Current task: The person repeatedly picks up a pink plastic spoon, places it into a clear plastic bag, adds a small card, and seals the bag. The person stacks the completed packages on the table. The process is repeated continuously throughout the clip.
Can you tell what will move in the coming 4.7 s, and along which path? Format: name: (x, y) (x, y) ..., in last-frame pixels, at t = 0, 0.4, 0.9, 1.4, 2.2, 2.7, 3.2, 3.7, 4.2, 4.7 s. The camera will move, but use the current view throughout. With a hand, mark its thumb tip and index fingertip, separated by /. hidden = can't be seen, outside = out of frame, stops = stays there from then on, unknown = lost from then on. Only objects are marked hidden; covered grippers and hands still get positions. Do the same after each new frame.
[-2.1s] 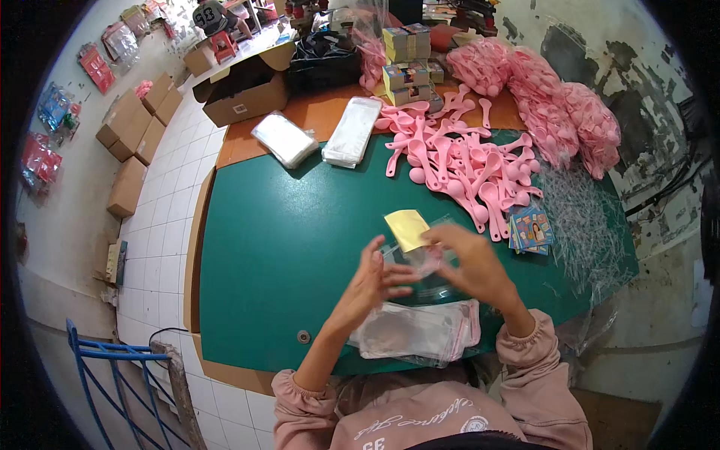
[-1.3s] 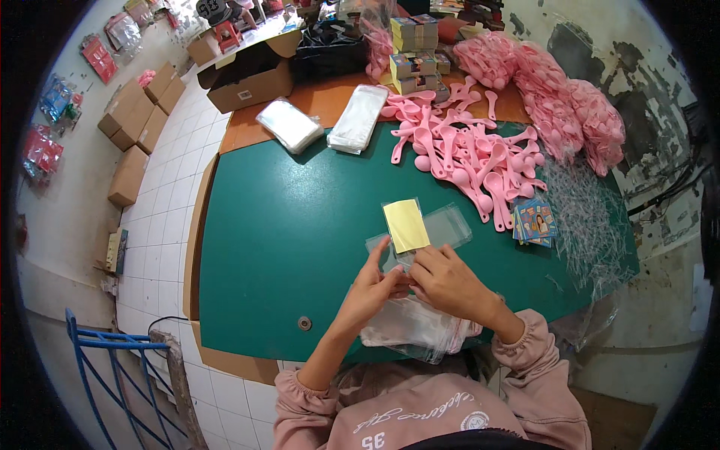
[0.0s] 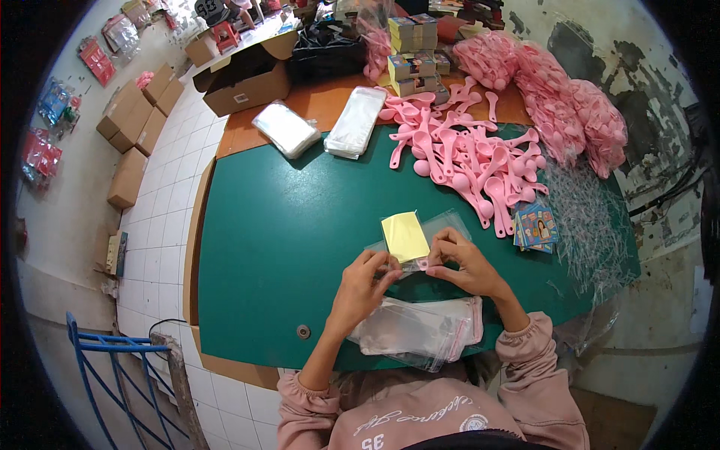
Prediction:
clear packet with yellow card and pink spoon: (406, 241) (402, 240) (399, 242) (283, 212) (265, 210) stops
clear plastic bag: (441, 229) (441, 229) (441, 229) (441, 229) (433, 253) (399, 209) (400, 212) (387, 236) (400, 255) (401, 238)
pink plastic spoon: hidden hidden hidden hidden hidden (497, 168) (471, 210) (430, 227) (417, 252) (408, 236)
left hand: (396, 274)/(392, 268) (395, 268)/(389, 267) (395, 266)/(393, 253) (281, 242)/(269, 226) (421, 233)/(427, 223) (385, 214)/(380, 212) (387, 216)/(383, 202) (391, 230)/(386, 209) (406, 245)/(411, 234) (399, 219)/(408, 223)
right hand: (429, 273)/(432, 263) (425, 253)/(428, 255) (424, 257)/(420, 245) (470, 225)/(469, 214) (480, 200)/(485, 192) (489, 175)/(483, 165) (466, 192)/(458, 177) (442, 224)/(438, 229) (434, 249)/(431, 246) (429, 216)/(435, 201)

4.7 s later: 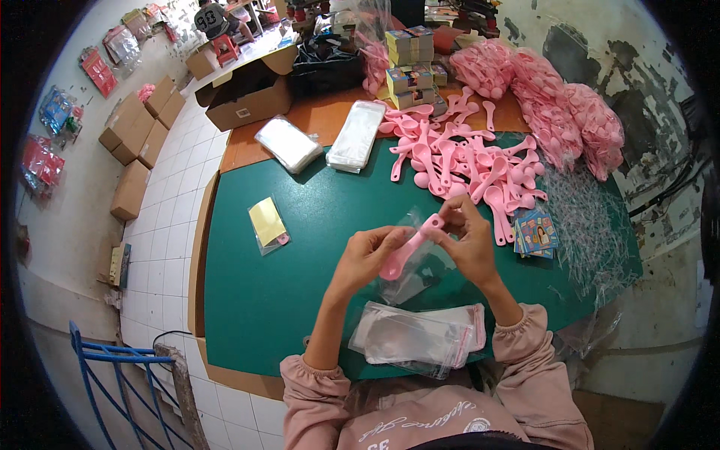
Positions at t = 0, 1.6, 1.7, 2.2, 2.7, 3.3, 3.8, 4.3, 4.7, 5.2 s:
clear plastic bag: (403, 250) (430, 264) (428, 264) (416, 254) (421, 220) (397, 227) (402, 237) (400, 240) (398, 238) (401, 233)
pink plastic spoon: (409, 247) (410, 278) (413, 276) (409, 263) (412, 217) (408, 246) (415, 255) (413, 258) (410, 256) (413, 250)
picture card with yellow back: hidden (441, 258) (433, 258) (410, 247) (412, 210) (395, 217) (399, 225) (397, 227) (397, 227) (399, 220)
left hand: (400, 232)/(409, 235) (421, 254)/(425, 241) (423, 254)/(426, 235) (383, 261)/(384, 244) (387, 247)/(380, 226) (383, 273)/(376, 243) (399, 281)/(411, 255) (400, 273)/(411, 256) (396, 274)/(398, 247) (401, 266)/(416, 260)
right hand: (429, 228)/(435, 213) (449, 250)/(449, 234) (441, 254)/(441, 238) (438, 253)/(442, 248) (432, 240)/(433, 226) (399, 290)/(398, 275) (409, 295)/(415, 285) (430, 289)/(429, 274) (405, 294)/(406, 282) (572, 193)/(574, 184)

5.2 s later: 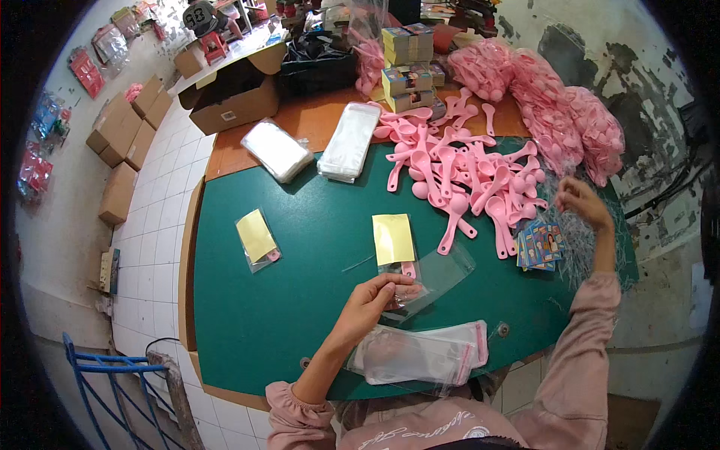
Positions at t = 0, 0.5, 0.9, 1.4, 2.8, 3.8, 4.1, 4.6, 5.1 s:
clear plastic bag: (396, 252) (400, 254) (394, 248) (394, 250) (277, 219) stops
pink plastic spoon: (408, 269) (414, 266) (411, 271) (412, 273) (292, 233) stops
picture card with yellow back: (394, 238) (396, 241) (391, 242) (391, 242) (275, 213) stops
clear plastic bag: (434, 278) (434, 278) (434, 278) (434, 278) (428, 285) (404, 280) (408, 277) (421, 272) (421, 244)
pink plastic spoon: (452, 222) (452, 222) (452, 222) (452, 222) (447, 224) (448, 230) (444, 235) (429, 255) (399, 274)
left hand: (396, 285)/(411, 278) (381, 287)/(394, 285) (394, 291)/(387, 284) (386, 287)/(379, 281) (429, 265)/(428, 240) (407, 257)/(404, 240) (408, 258)/(405, 243) (414, 263)/(419, 268) (392, 237)/(408, 236)
right hand: (568, 203)/(571, 194) (422, 285)/(424, 273) (417, 278)/(418, 276) (418, 274)/(418, 266) (452, 238)/(437, 230) (468, 218)/(480, 201) (460, 225)/(472, 206) (454, 229)/(453, 218) (546, 235)/(553, 220)

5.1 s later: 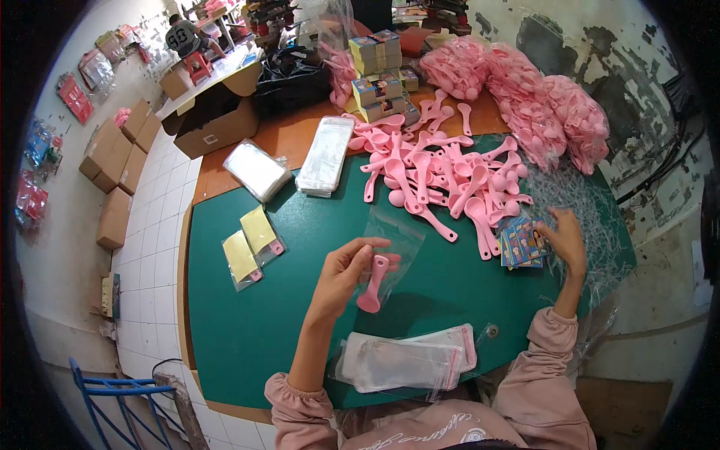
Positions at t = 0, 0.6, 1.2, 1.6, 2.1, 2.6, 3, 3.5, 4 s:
clear plastic bag: (388, 253) (387, 264) (382, 272) (395, 285) (393, 277) (374, 257) (377, 257) (375, 258) (372, 261)
pink plastic spoon: (375, 283) (373, 288) (368, 294) (378, 301) (389, 287) (392, 274) (394, 270) (392, 272) (384, 269)
picture card with yellow back: (525, 238) (462, 206) (423, 246) (406, 275) (386, 274) (370, 244) (373, 244) (371, 245) (365, 243)
left hand: (367, 246)/(384, 244) (377, 251)/(392, 252) (383, 255)/(393, 259) (394, 272)/(400, 263) (373, 295)/(375, 255) (369, 287)/(354, 264) (371, 296)/(357, 265) (371, 300)/(353, 267) (365, 292)/(359, 272)
right hand: (534, 230)/(541, 213) (494, 209)/(494, 194) (454, 236)/(449, 223) (429, 266)/(427, 258) (421, 273)/(424, 267) (392, 305)/(383, 281) (395, 319)/(390, 303) (390, 319)/(387, 306) (464, 277)/(465, 269)

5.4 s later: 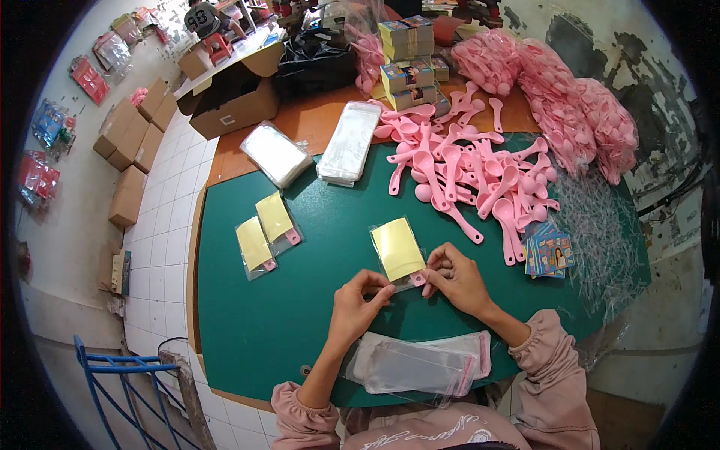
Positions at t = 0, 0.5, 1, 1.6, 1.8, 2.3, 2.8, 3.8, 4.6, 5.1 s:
clear plastic bag: (399, 253) (396, 252) (243, 246) stops
pink plastic spoon: (417, 278) (414, 276) (247, 270) stops
picture card with yellow back: (397, 249) (394, 247) (244, 240) stops
clear plastic bag: (414, 366) (414, 366) (414, 366) (431, 360) (435, 347) (422, 334) (403, 290) (417, 292) (384, 246) (393, 275)
pink plastic spoon: (460, 220) (460, 220) (461, 226) (463, 229) (466, 246) (473, 312) (455, 266) (436, 277) (378, 266) (384, 294)
picture card with yellow back: (552, 252) (552, 252) (552, 252) (552, 252) (552, 252) (552, 252) (552, 252) (552, 252) (565, 247) (441, 259)
left hand: (392, 289)/(384, 288) (387, 287)/(380, 268) (367, 311)/(367, 287) (435, 343)/(443, 335) (432, 335)/(439, 326) (420, 317)/(430, 307) (404, 268)/(392, 240) (418, 276)/(421, 272) (357, 238)/(385, 240) (394, 249)/(407, 255)
right hand: (423, 272)/(428, 271) (424, 269)/(424, 259) (471, 241)/(474, 224) (482, 224)/(483, 210) (490, 228)/(488, 215) (470, 292)/(465, 287) (469, 247)/(467, 243) (457, 254)/(460, 235) (578, 238)/(583, 233) (468, 238)/(468, 231)

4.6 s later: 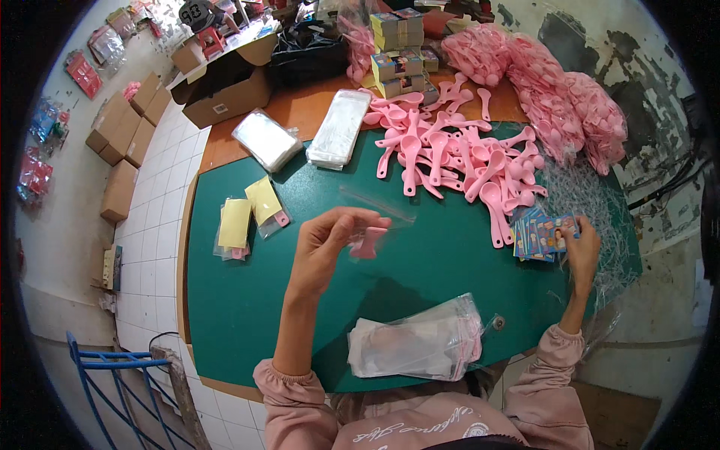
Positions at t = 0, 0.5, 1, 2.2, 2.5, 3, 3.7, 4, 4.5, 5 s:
clear plastic bag: (374, 222) (382, 254) (390, 253) (417, 237) (404, 232) (382, 230) (376, 232) (376, 238) (372, 232) (374, 230)
pink plastic spoon: (367, 241) (374, 274) (377, 273) (412, 250) (395, 243) (395, 240) (394, 247) (394, 250) (386, 245) (389, 252)
picture card with yellow back: (554, 234) (429, 237) (430, 232) (403, 230) (384, 221) (377, 212) (373, 219) (373, 224) (366, 218) (371, 223)
left hand: (347, 214)/(374, 217) (383, 229)/(396, 237) (385, 233)/(395, 241) (373, 240)/(375, 228) (359, 225)/(360, 214) (373, 255)/(379, 244) (367, 269)/(353, 239) (376, 275)/(380, 234) (365, 261)/(386, 251) (361, 271)/(364, 258)
right hand: (566, 226)/(572, 221) (456, 217)/(456, 211) (460, 212)/(460, 203) (427, 241)/(430, 237) (433, 253)/(418, 227) (407, 261)/(402, 234) (381, 288)/(383, 276) (394, 303)/(398, 291) (484, 212)/(483, 187) (408, 262)/(407, 254)

